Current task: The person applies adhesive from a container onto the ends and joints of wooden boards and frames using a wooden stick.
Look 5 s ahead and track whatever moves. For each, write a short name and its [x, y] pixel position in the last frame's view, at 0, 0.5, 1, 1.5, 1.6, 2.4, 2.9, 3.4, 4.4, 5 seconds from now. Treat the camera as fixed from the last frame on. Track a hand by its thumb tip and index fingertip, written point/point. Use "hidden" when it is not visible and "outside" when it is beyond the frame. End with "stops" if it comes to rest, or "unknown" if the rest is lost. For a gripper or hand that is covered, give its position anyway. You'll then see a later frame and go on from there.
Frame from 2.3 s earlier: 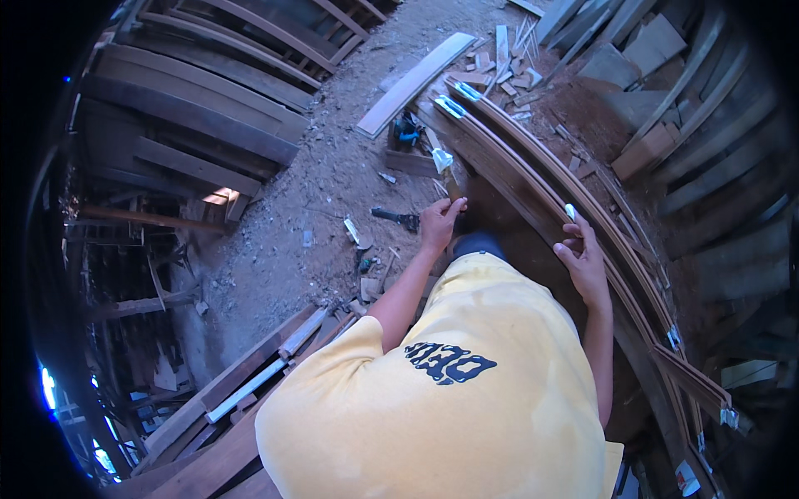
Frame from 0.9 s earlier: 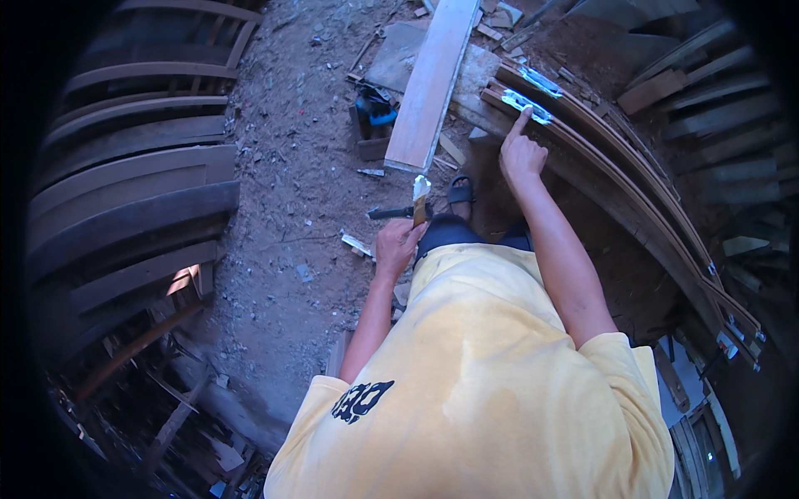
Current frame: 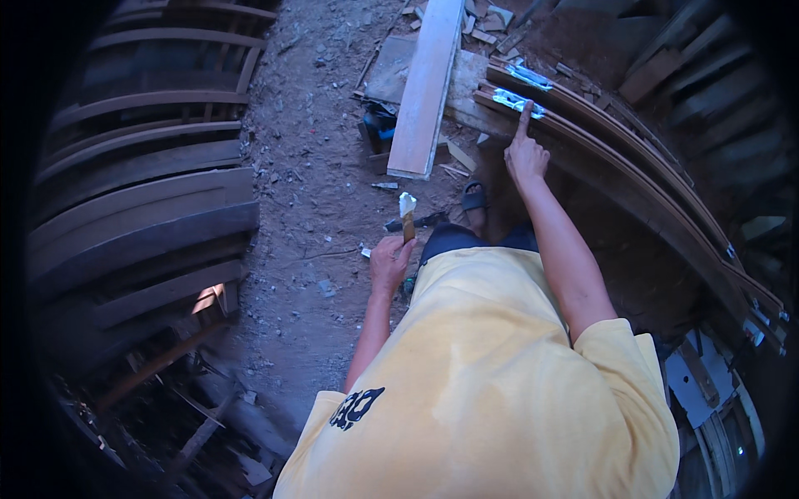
wooden glue stick: [408, 220] [412, 214] [411, 220] [502, 180] [550, 181] [702, 304] hidden hidden [630, 369] [584, 385]
short wooden board with tenon ends: [652, 75] [652, 75] [652, 75] [652, 75] [652, 75] [652, 75] [652, 75] [652, 75] [711, 59] hidden
left hand: [413, 243]/[410, 240] [417, 238]/[413, 235] [419, 243]/[413, 242] [501, 220]/[500, 222] [543, 221]/[540, 225] [701, 279]/[694, 267] [666, 89]/[660, 71] [652, 62]/[658, 51] [728, 55]/[717, 49] unknown
right hand: [518, 147]/[533, 103] [515, 151]/[526, 106] [508, 148]/[507, 111] [558, 195]/[569, 164] [597, 211]/[606, 184] [698, 316]/[701, 316] [615, 382]/[616, 381] [614, 420]/[610, 421] [626, 370]/[620, 375] [585, 383]/[581, 383]

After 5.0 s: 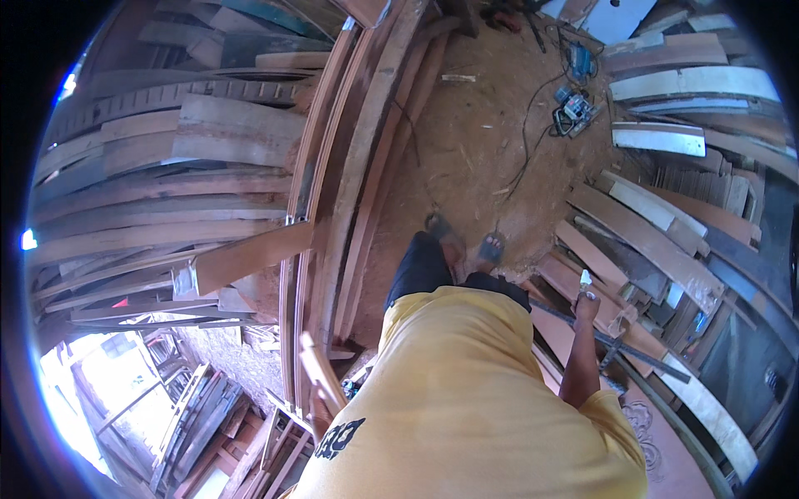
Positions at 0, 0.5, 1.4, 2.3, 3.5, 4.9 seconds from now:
wooden glue stick: [586, 284] [607, 116] outside outside outside outside
short wooden board with tenon ends: hidden hidden [399, 222] [371, 37] [376, 51] [367, 62]
right hand: [578, 289]/[582, 289] [609, 126]/[613, 122] outside outside outside outside

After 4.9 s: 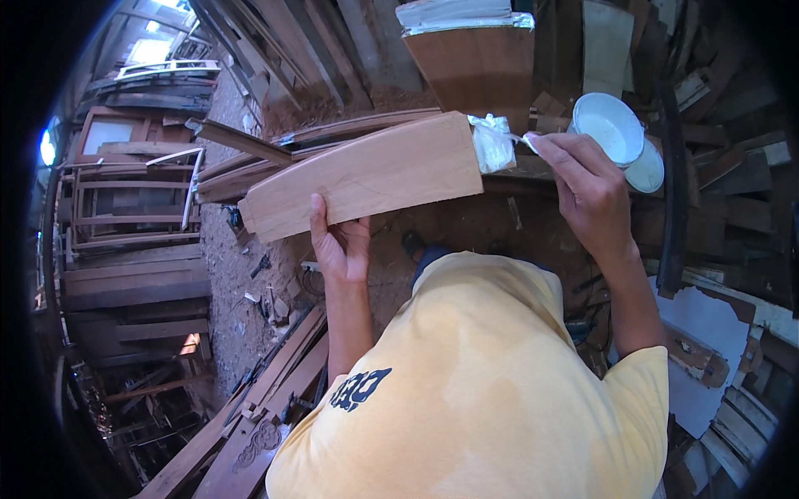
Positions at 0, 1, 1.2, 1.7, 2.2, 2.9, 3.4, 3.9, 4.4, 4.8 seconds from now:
wooden glue stick: [509, 135] [480, 166] [488, 203] [524, 165] [430, 192] [427, 207] [448, 153] [409, 180] [402, 134] [401, 203]
short wooden board with tenon ends: [372, 173] [372, 160] [370, 164] [300, 210] [272, 236] [256, 241] [254, 244] [239, 239] [247, 231] [241, 235]
left hand: [314, 199]/[320, 183] [311, 204]/[326, 185] [312, 208]/[329, 186] [230, 184]/[234, 185] [184, 211]/[196, 223] [167, 227]/[181, 241] [161, 240]/[173, 247] [149, 256]/[164, 250] [161, 243]/[173, 248] [167, 237]/[178, 245]
right hand: [559, 163]/[539, 139] [506, 188]/[503, 173] [510, 201]/[507, 189] [555, 190]/[544, 169] [492, 209]/[471, 191] [490, 222]/[458, 206] [500, 183]/[480, 164] [456, 198]/[436, 179] [471, 142]/[441, 128] [475, 197]/[433, 198]

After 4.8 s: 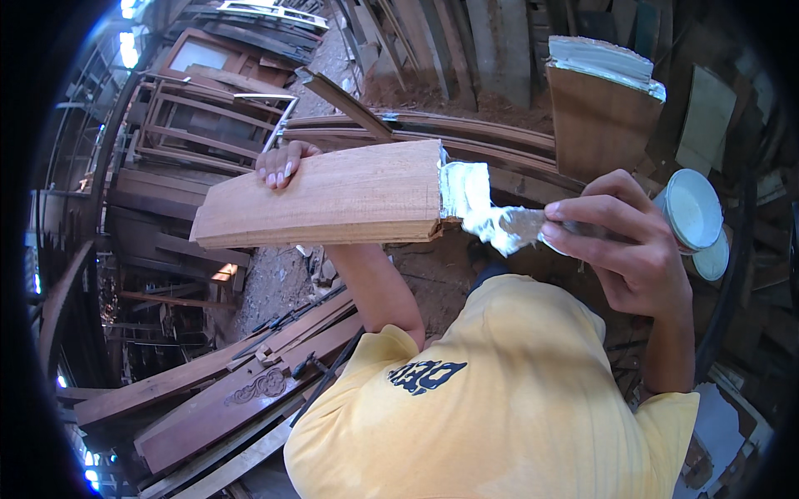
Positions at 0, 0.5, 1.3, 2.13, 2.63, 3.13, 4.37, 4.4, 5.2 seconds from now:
wooden glue stick: [522, 226] [497, 170] [561, 209] [699, 208] [690, 215] [690, 229] [652, 205] [651, 205] [671, 228]
short wooden board with tenon ends: [335, 195] [355, 193] [380, 186] [366, 156] [511, 183] [547, 204] [533, 204] [533, 203] [529, 197]
left hand: [256, 172]/[266, 183] [301, 163]/[305, 166] [326, 155]/[327, 160] [289, 172]/[315, 140] [485, 172]/[472, 168] [570, 194]/[543, 176] [555, 195]/[536, 171] [554, 194]/[534, 171] [521, 214]/[521, 174]
right hand: [584, 243]/[555, 233] [543, 194]/[528, 179] [596, 209]/[582, 200] [698, 211]/[707, 209] [695, 220]/[693, 223] [707, 251]/[702, 243] [681, 236]/[678, 220] [680, 236]/[676, 219] [691, 254]/[690, 245]

